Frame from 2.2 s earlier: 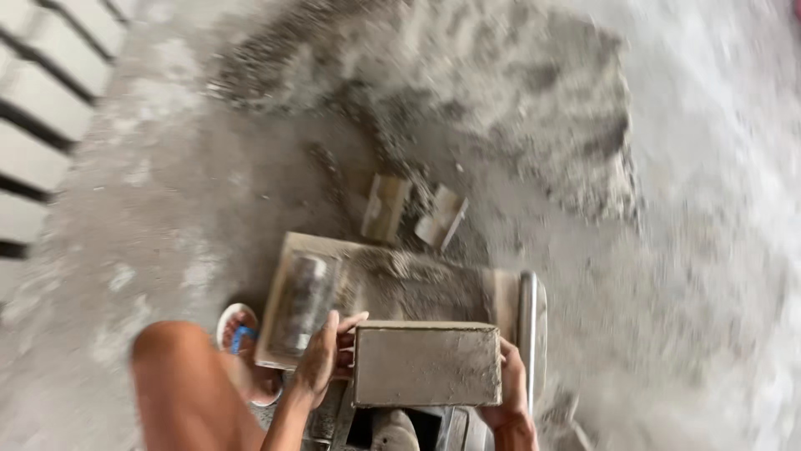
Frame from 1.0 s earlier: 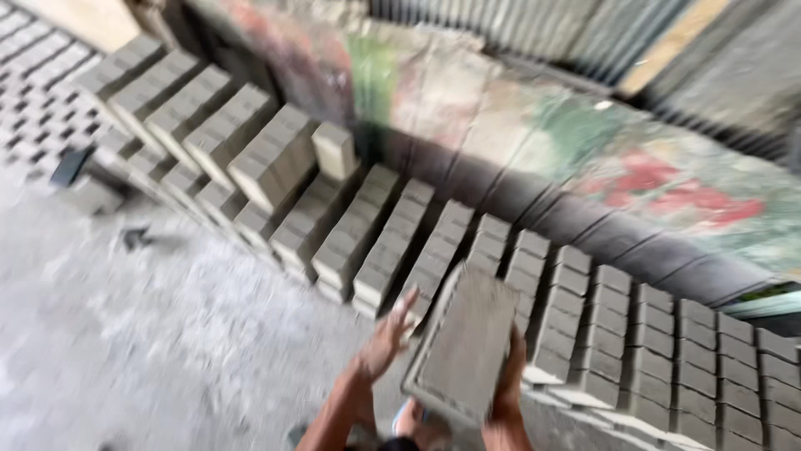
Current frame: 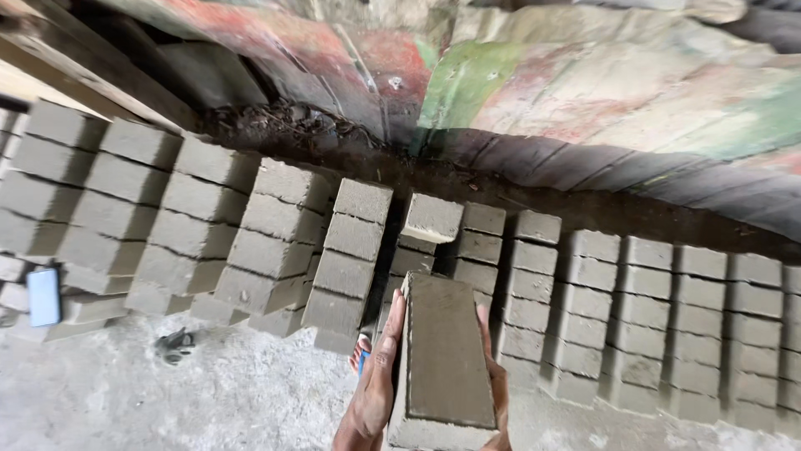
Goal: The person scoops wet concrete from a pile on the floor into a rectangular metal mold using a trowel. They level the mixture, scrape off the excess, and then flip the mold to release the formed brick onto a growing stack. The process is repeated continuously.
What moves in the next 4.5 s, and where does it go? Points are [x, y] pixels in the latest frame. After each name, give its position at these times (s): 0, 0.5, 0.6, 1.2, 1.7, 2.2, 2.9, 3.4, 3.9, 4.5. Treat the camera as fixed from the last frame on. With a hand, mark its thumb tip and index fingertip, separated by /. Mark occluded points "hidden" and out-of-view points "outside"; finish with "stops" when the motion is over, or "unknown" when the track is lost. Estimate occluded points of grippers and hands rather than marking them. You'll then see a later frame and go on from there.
gray concrete brick: [444, 361] [425, 258] [423, 256] [420, 247] [419, 253] [438, 274] hidden hidden hidden hidden
black rectangular base plate: hidden hidden hidden hidden [429, 290] [428, 443] outside outside outside outside
left hand: [389, 344]/[402, 304] [398, 246]/[406, 251] [397, 240]/[399, 246] [401, 239]/[398, 235] [383, 258]/[393, 266] [388, 412]/[426, 396] outside outside outside outside
right hand: [491, 366]/[483, 313] [454, 258]/[441, 250] [453, 254]/[436, 253] [438, 251]/[440, 251] [413, 281]/[426, 273] outside/[486, 435] outside outside outside outside

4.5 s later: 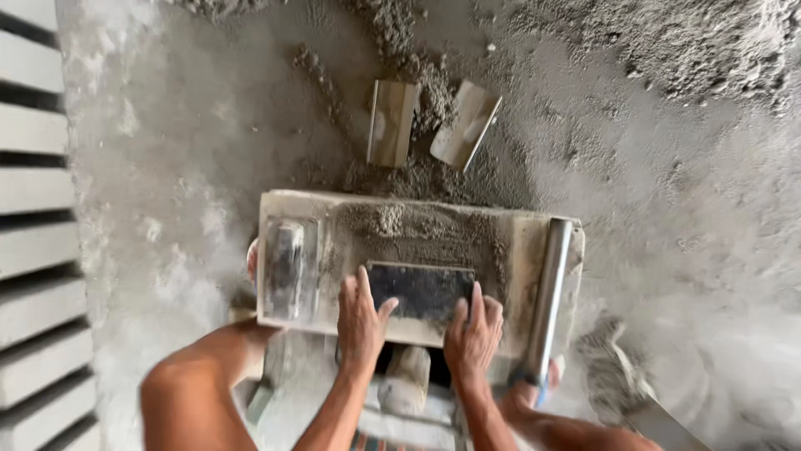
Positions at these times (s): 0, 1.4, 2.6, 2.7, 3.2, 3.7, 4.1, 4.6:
black rectangular base plate: [421, 292] [426, 266] hidden hidden hidden hidden hidden hidden
rectangular metal mold with handles: [403, 368] [415, 358] [435, 273] stops
flat rectangular hand scraper: [393, 123] [393, 123] [393, 123] [393, 123] [386, 108] outside outside outside
flat rectangular hand scraper: [466, 125] [466, 125] [466, 125] [466, 125] [478, 100] outside outside outside
left hand: [397, 307]/[358, 275] [341, 335]/[339, 341] [366, 130]/[362, 127] [375, 116]/[366, 114] [377, 106]/[366, 111] [149, 21]/[138, 15] outside [234, 18]/[237, 12]
right hand: [464, 310]/[479, 290] [480, 383]/[480, 387] [501, 136]/[503, 140] [495, 132]/[496, 136] [491, 94]/[494, 102] outside outside outside

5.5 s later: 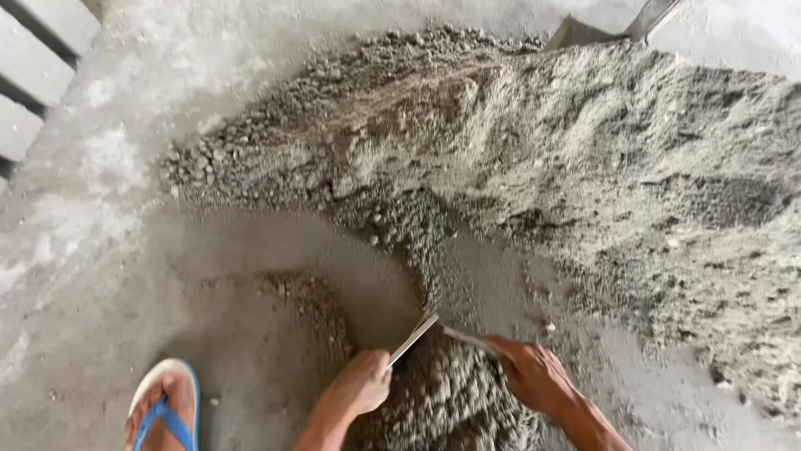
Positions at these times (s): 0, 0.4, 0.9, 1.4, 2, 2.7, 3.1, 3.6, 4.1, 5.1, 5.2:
flat rectangular hand scraper: [413, 340] [327, 325] [327, 444] [405, 428] outside outside outside outside outside outside outside
flat rectangular hand scraper: [473, 341] [453, 356] outside outside outside hidden hidden outside outside hidden hidden
left hand: [390, 375]/[382, 388] [304, 379]/[309, 359] outside outside/[411, 432] outside unknown
right hand: [499, 364]/[481, 347] [495, 383]/[473, 362] outside outside outside unknown

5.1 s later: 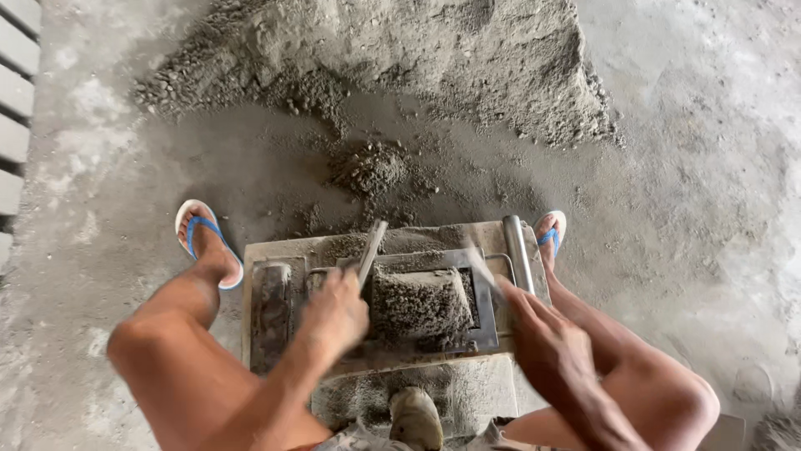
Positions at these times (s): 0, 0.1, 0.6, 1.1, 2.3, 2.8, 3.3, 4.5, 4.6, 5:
flat rectangular hand scraper: [369, 254] [392, 258] [296, 258] [372, 224] [374, 254] [379, 247] [295, 278] [342, 190] stops
flat rectangular hand scraper: [482, 267] [468, 384] [483, 225] [432, 249] [404, 285] [469, 322] [559, 304] [415, 188] stops
shiny steel rod: [519, 269] [519, 269] [519, 269] [519, 269] [519, 269] [519, 269] [519, 269] [517, 290] [516, 288] [514, 307]
left hand: [353, 305]/[356, 283] [363, 283]/[384, 257] [287, 244]/[281, 243] [346, 197]/[354, 192] [352, 314]/[357, 284] [357, 282]/[359, 273] [290, 297]/[293, 284] [298, 304]/[332, 349] [299, 288]/[312, 317] [288, 176]/[318, 193]
right hand: [518, 326]/[498, 290] [498, 379]/[478, 372] [498, 214]/[500, 212] [433, 209]/[440, 210] [444, 288]/[412, 288] [519, 340]/[495, 323] [562, 310]/[575, 339] [531, 288]/[503, 315] [519, 270]/[493, 301] [441, 175]/[437, 182]

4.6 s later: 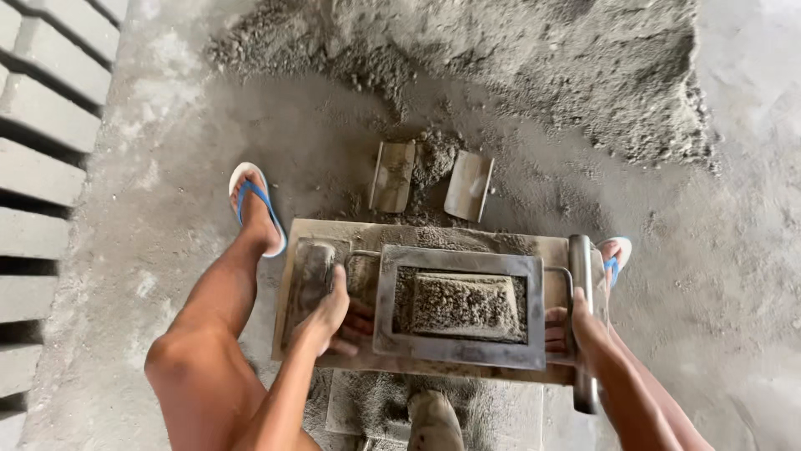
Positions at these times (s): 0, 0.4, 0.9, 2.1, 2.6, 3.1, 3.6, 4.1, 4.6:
wooden press block with handle: hidden hidden [199, 415] [496, 293] [526, 296] [497, 345] [454, 317] stops
shiny steel rod: [582, 322] [577, 343] [577, 343] [587, 322] [599, 317] [617, 340] [571, 355] [495, 375] [490, 372]
left hand: [340, 275]/[347, 306] [348, 156]/[374, 178] [200, 360]/[173, 349] [526, 326]/[502, 286] [537, 336]/[525, 297] [528, 371]/[508, 305] [431, 357]/[424, 274] stops
right hand: [582, 298]/[544, 326] [516, 180]/[508, 186] [147, 334]/[154, 317] [573, 307]/[594, 302] [593, 299]/[602, 307] [634, 343]/[614, 314] [545, 378]/[530, 381] [562, 371]/[534, 372] [498, 347]/[482, 368]

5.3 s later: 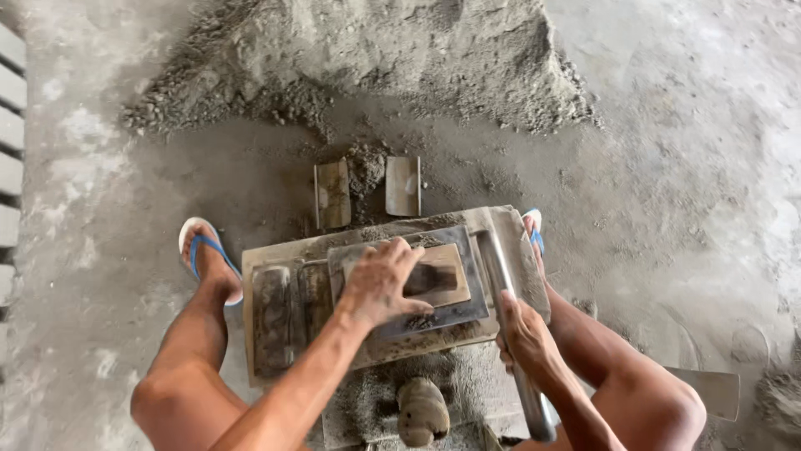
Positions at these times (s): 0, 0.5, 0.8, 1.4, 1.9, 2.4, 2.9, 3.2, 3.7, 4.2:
wooden press block with handle: [407, 281] [410, 287] [303, 290] outside outside hidden hidden hidden hidden hidden
shiny steel rod: [516, 336] [499, 305] stops
long flat metal trowel: [703, 392] [703, 392] [703, 392] hidden hidden hidden hidden hidden [657, 426] [699, 413]
left hand: [430, 324]/[415, 259] [422, 298]/[426, 260] [334, 306]/[320, 262] outside [253, 311]/[246, 282] [380, 327]/[384, 292] [584, 259]/[571, 228] [740, 341]/[699, 325] [783, 393]/[733, 386] [751, 349]/[716, 342]
right hand: [508, 308]/[497, 338] [525, 306]/[522, 301] [364, 293]/[338, 248] outside [298, 346]/[289, 327] [402, 314]/[393, 275] [644, 258]/[650, 243] [693, 379]/[702, 383] [617, 433]/outside [650, 422]/[657, 430]

